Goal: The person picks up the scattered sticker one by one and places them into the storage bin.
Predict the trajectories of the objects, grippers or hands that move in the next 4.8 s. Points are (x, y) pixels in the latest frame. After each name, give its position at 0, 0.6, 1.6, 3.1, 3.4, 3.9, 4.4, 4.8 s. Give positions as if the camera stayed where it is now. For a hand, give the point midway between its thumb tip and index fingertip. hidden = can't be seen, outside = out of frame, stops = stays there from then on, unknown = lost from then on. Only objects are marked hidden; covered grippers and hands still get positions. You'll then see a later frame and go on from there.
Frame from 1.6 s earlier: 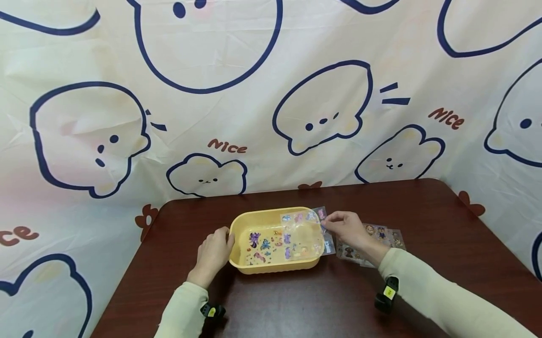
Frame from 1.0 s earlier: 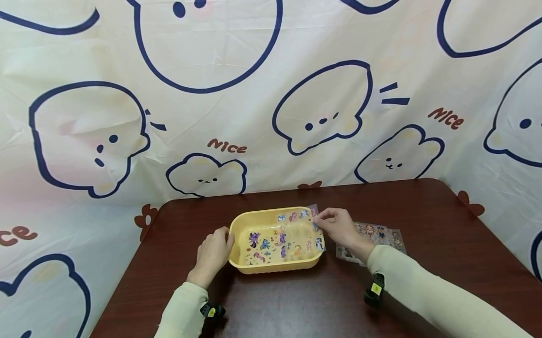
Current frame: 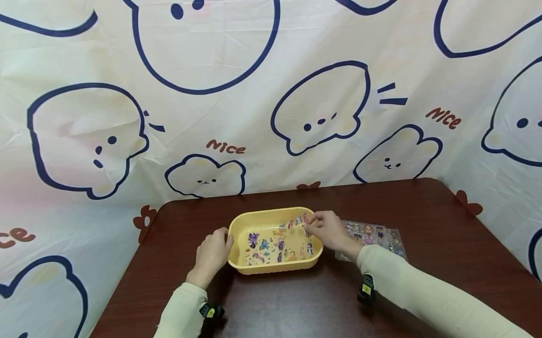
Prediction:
right hand: (300, 226) (301, 223) (303, 222) (318, 224) (322, 225) (328, 228) (337, 229) (342, 233)

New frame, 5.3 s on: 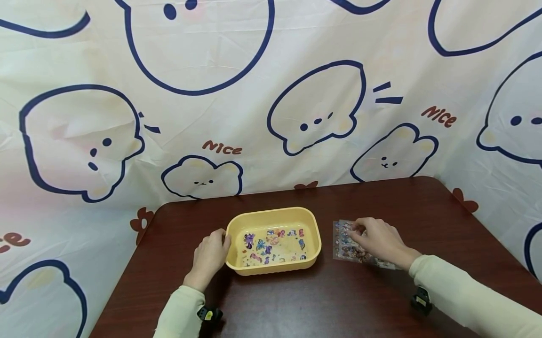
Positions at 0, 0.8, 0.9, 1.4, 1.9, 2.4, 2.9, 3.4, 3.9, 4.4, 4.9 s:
right hand: (344, 233) (352, 234) (352, 235) (358, 236) (359, 237) (360, 235) (360, 236) (362, 237) (362, 238) (361, 234) (362, 231)

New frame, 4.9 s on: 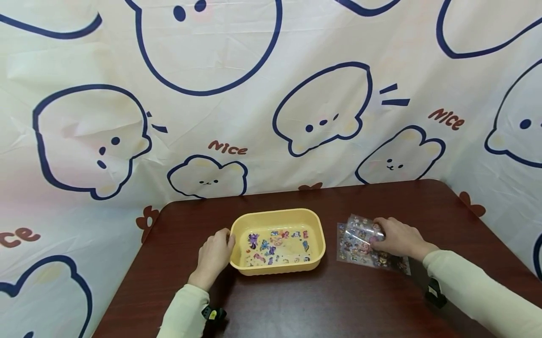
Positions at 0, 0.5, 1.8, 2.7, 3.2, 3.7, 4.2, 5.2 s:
clear pink doll sticker sheet: (368, 238) (367, 243) (363, 244) (363, 240) (362, 235) (360, 230) (358, 225) (350, 219)
right hand: (367, 233) (372, 232) (376, 240) (377, 234) (377, 231) (378, 227) (378, 223) (368, 224)

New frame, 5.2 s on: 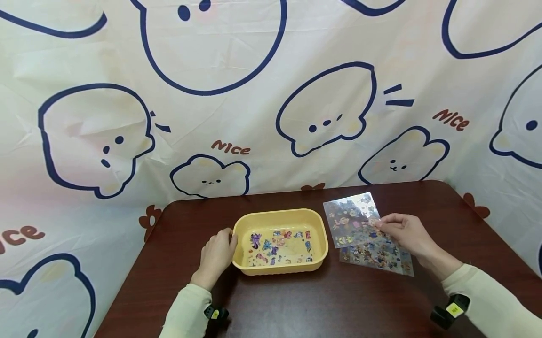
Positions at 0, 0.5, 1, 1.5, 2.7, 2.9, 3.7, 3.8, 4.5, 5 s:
clear pink doll sticker sheet: (353, 220) (344, 224) (336, 228) (329, 230) (310, 234) (308, 234) (300, 236) (299, 236) (294, 241) (292, 244)
right hand: (371, 225) (361, 229) (352, 232) (343, 234) (324, 238) (323, 238) (313, 237) (311, 237) (306, 242) (304, 242)

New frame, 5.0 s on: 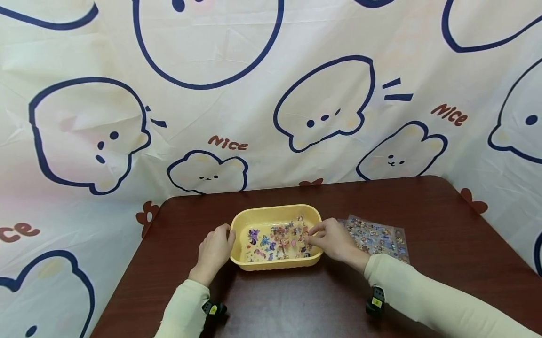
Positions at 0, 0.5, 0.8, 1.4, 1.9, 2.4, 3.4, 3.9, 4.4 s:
right hand: (302, 237) (301, 238) (301, 240) (301, 239) (303, 240) (308, 237) (330, 231) (338, 231) (343, 230)

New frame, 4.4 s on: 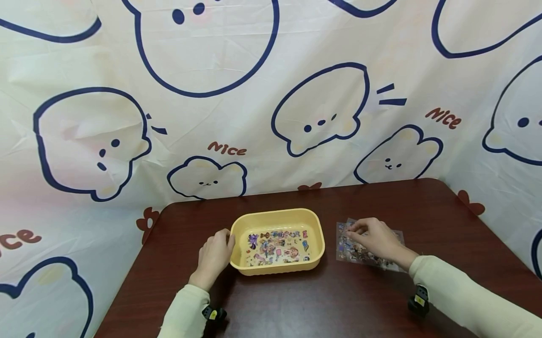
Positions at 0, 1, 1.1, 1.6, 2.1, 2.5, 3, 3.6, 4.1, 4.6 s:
right hand: (342, 233) (356, 233) (357, 233) (362, 233) (364, 232) (365, 231) (364, 233) (366, 232) (370, 230) (371, 232)

